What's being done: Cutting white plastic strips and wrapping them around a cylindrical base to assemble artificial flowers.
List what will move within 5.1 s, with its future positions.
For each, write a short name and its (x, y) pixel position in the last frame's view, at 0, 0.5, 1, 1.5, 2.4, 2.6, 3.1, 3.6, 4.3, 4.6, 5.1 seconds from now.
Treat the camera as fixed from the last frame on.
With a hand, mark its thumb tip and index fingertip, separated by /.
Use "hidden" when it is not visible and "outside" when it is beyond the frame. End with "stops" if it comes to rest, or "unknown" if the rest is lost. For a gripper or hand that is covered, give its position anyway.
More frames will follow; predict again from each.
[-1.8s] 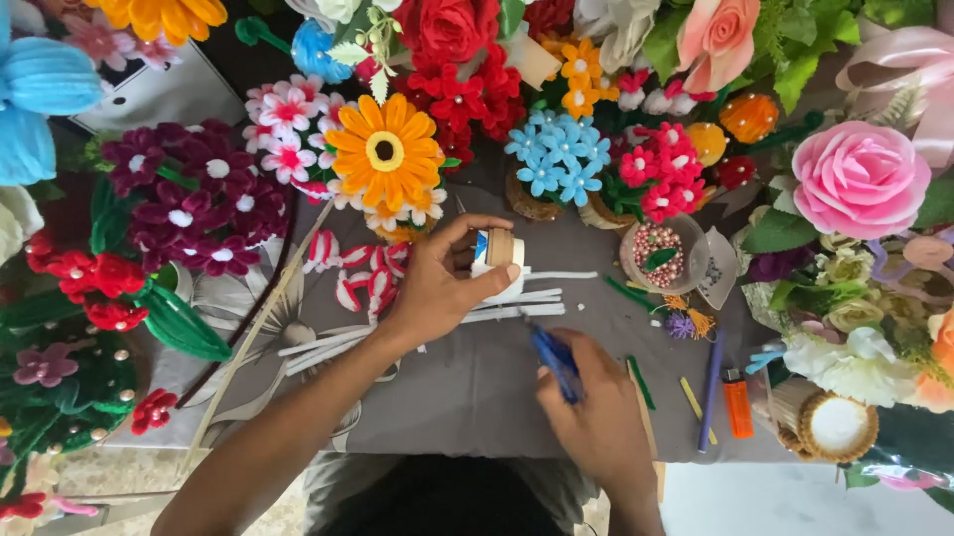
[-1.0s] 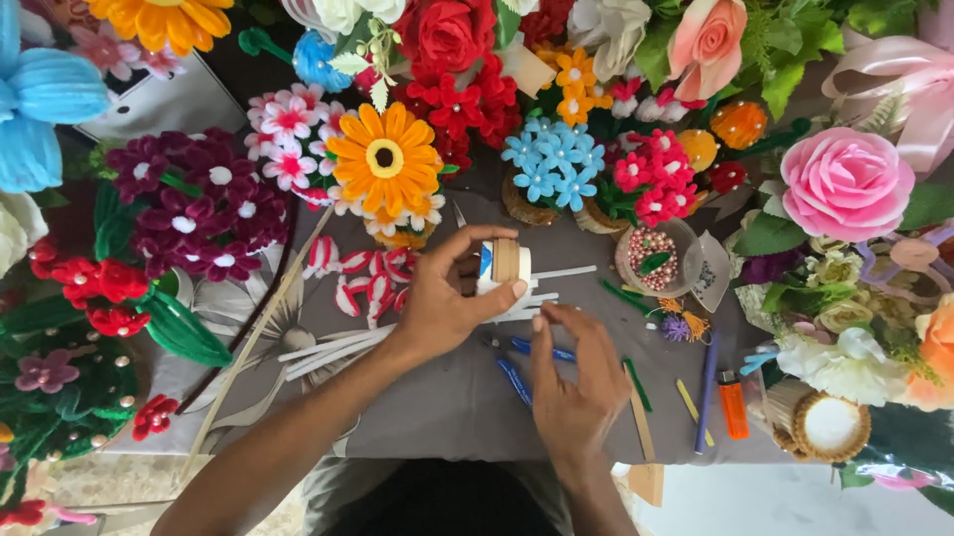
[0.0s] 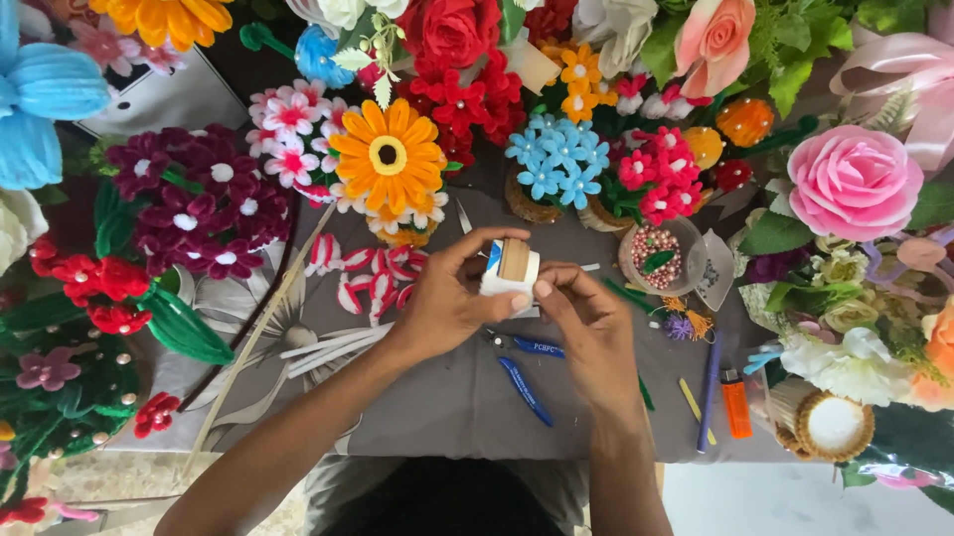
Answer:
cylindrical base wrapped in white strips: (510, 272) (503, 271) (501, 269) (496, 266) (491, 263) (489, 261) (491, 263) (492, 265) stops
white plastic strip: (587, 268) hidden hidden hidden (532, 324) (519, 304) (523, 337) (528, 341) (529, 339) (527, 341) (506, 340)
left hand: (528, 304)/(523, 240) (521, 311)/(522, 231) (524, 313)/(522, 229) (502, 265)/(522, 234) (523, 282)/(519, 232) (521, 275)/(518, 233) (526, 283)/(521, 235) (526, 287)/(523, 236) (526, 285)/(522, 236) (526, 286)/(522, 237) (525, 293)/(528, 248)
right hand: (540, 285)/(535, 293) (521, 297)/(528, 277) (543, 281)/(538, 264) (542, 280)/(542, 278) (527, 293)/(517, 307) (522, 309)/(517, 302) (520, 300)/(514, 309) (519, 300)/(515, 312) (516, 300)/(510, 311) (514, 300)/(509, 312) (533, 282)/(529, 272)

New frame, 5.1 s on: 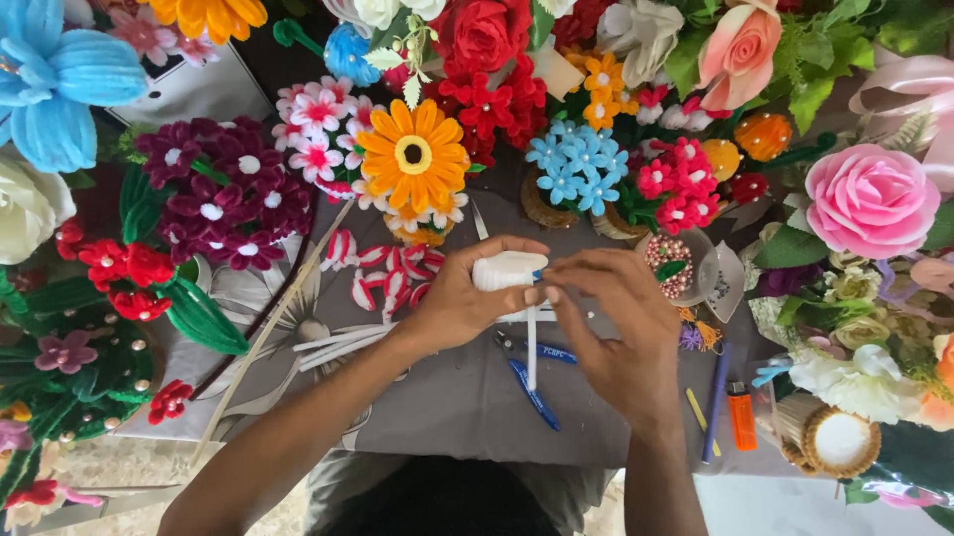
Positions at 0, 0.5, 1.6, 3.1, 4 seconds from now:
white plastic strip: (532, 342) (528, 351) (531, 329) (525, 327) (543, 300)
left hand: (539, 298)/(543, 253) (537, 305)/(544, 258) (532, 275)/(531, 238) (498, 236)/(528, 221) (528, 285)/(541, 251)
right hand: (550, 287)/(548, 276) (540, 286)/(531, 279) (521, 308)/(535, 283) (513, 294)/(508, 295) (539, 305)/(533, 311)

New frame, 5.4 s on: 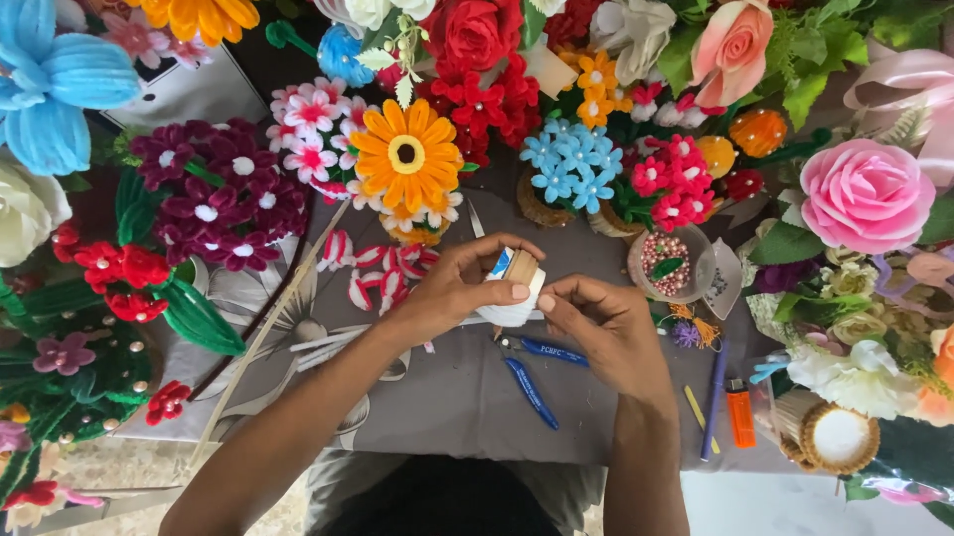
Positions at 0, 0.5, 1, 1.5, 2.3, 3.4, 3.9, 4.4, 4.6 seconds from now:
cylindrical base wrapped in white strips: (511, 287) (511, 287) (503, 277) (501, 271) (504, 272) (510, 273) (502, 267) (509, 270) (511, 273)
blue-handled cutters: (532, 368) (532, 368) (532, 368) (529, 365) (547, 338) (550, 349) (541, 377) (525, 370) (525, 370)
white plastic strip: (541, 298) (541, 298) (560, 292) (560, 279) (565, 280) (569, 286) (549, 299) (549, 299) hidden
right hand: (537, 300)/(531, 309) (536, 302)/(532, 310) (559, 295)/(562, 282) (528, 400)/(562, 347) (559, 348)/(530, 345) (563, 353)/(531, 371) (533, 395)/(545, 352) (542, 346)/(550, 326) (546, 302)/(554, 292)

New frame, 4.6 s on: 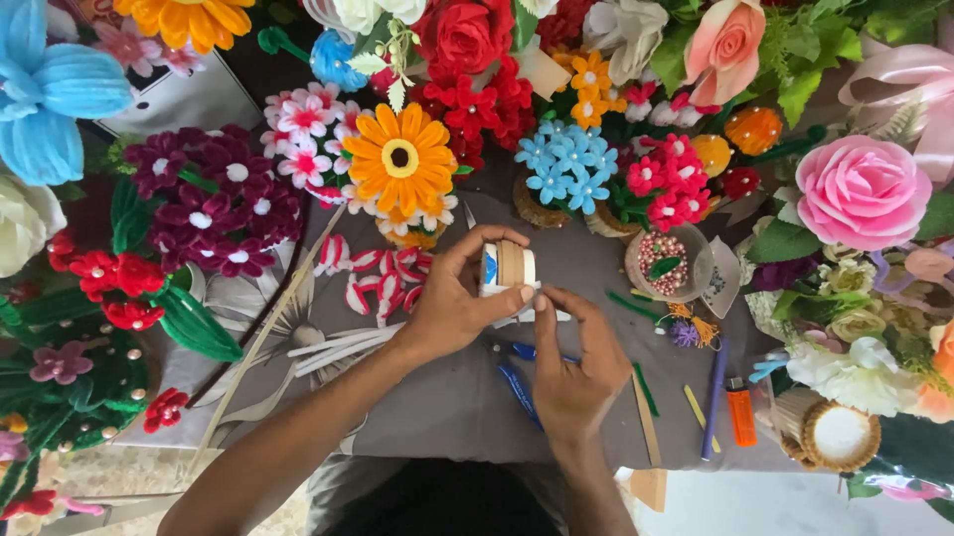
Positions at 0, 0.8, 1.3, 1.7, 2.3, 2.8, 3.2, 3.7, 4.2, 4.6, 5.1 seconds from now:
white plastic strip: hidden hidden hidden hidden hidden hidden hidden hidden (527, 304) (579, 294) (535, 315)
left hand: (533, 290)/(526, 247) (535, 299)/(530, 248) (536, 324)/(538, 256) (532, 327)/(539, 259) (528, 326)/(536, 260) (525, 336)/(538, 268) (531, 324)/(527, 239) (510, 265)/(525, 229) (486, 245)/(526, 233) (521, 279)/(533, 241) (527, 297)/(537, 249)
right hand: (544, 303)/(552, 292) (548, 291)/(538, 294) (544, 293)/(538, 301) (535, 305)/(536, 289) (530, 302)/(529, 294) (524, 304)/(519, 292) (537, 296)/(532, 279) (525, 319)/(521, 303) (520, 321)/(515, 312) (575, 303)/(575, 283) (529, 302)/(535, 301)

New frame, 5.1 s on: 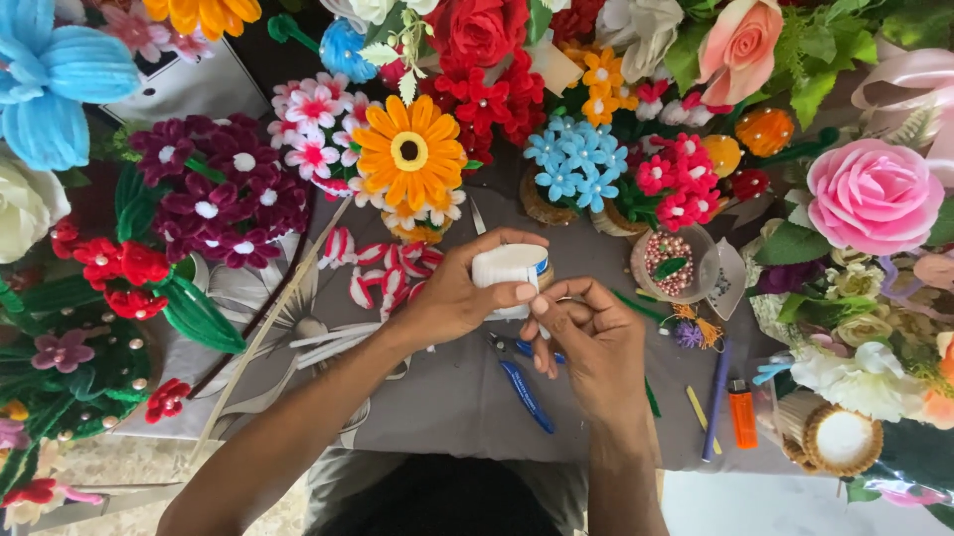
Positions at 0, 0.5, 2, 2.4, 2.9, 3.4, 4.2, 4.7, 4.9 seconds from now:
cylindrical base wrapped in white strips: (511, 274) (511, 278) (508, 273) (507, 273) (507, 276) (508, 277) (509, 292) (498, 261) (496, 259)
white plastic strip: (540, 313) (535, 320) (531, 307) (528, 306) (530, 318) (529, 322) (531, 346) (525, 293) (525, 294)
left hand: (533, 294)/(543, 246) (536, 298)/(544, 255) (535, 295)/(541, 248) (536, 293)/(539, 248) (538, 297)/(541, 252) (536, 299)/(542, 256) (540, 330)/(543, 289) (530, 274)/(528, 233) (526, 270)/(522, 233)
right hand: (534, 299)/(540, 298) (529, 308)/(548, 299) (534, 312)/(529, 311) (531, 313)/(525, 312) (541, 312)/(532, 310) (537, 289)/(528, 275) (541, 304)/(536, 301) (524, 302)/(535, 289) (524, 296)/(523, 300)

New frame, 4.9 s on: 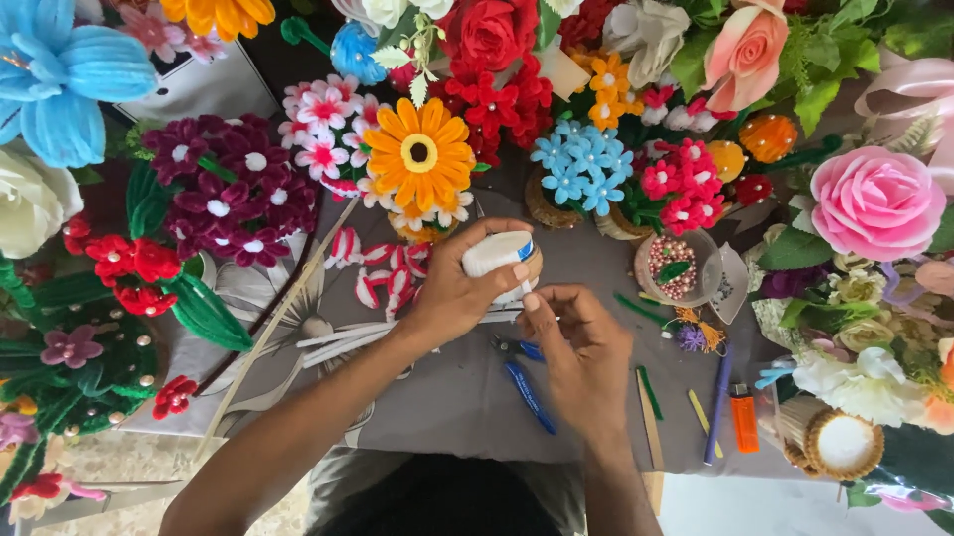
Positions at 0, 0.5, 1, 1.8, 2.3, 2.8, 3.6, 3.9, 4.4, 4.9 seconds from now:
cylindrical base wrapped in white strips: (501, 261) (503, 264) (503, 264) (548, 272) (546, 271) (548, 274) (537, 280) (539, 278) (523, 295) (524, 320)
white plastic strip: (529, 295) (526, 296) (526, 294) hidden hidden hidden hidden hidden (533, 335) (529, 365)
left hand: (530, 272)/(527, 235) (519, 251)/(530, 229) (514, 249)/(532, 229) (554, 297)/(539, 254) (552, 290)/(532, 260) (552, 289)/(532, 263) (535, 274)/(544, 232) (549, 294)/(550, 232) (548, 325)/(560, 278) (548, 351)/(553, 320)
right hand: (529, 297)/(527, 301) (526, 299)/(521, 309) (526, 293)/(518, 305) (577, 285)/(565, 291) (576, 286)/(566, 292) (572, 284)/(564, 292) (565, 293)/(561, 301) (573, 294)/(567, 301) (566, 297)/(572, 277) (550, 333)/(551, 315)

